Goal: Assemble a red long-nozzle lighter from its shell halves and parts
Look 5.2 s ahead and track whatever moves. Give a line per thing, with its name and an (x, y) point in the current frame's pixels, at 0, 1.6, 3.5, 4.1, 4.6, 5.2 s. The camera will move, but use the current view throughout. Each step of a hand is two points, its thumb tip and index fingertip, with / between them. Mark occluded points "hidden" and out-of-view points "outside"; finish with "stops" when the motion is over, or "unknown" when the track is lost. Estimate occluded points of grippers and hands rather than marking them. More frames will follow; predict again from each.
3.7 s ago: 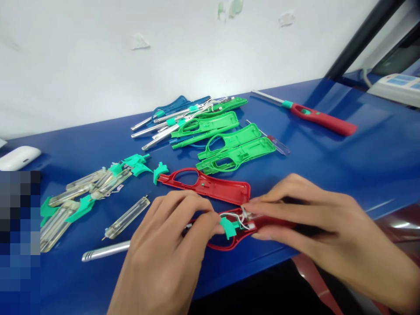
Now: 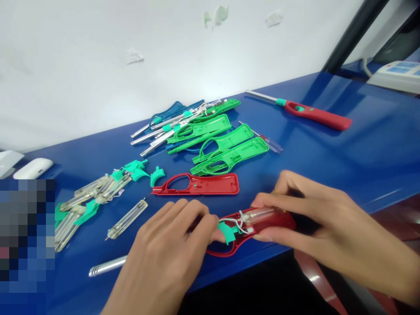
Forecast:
red shell half (empty cover): (198, 185) (193, 186) hidden (239, 229) (241, 227) (242, 225)
red lighter body with metal nozzle and inner parts: (235, 232) (213, 236) hidden (217, 239) (225, 235) (225, 234)
left hand: (199, 224)/(216, 239) (182, 248)/(181, 217) unknown
right hand: (253, 224)/(247, 209) (227, 187)/(225, 189) unknown

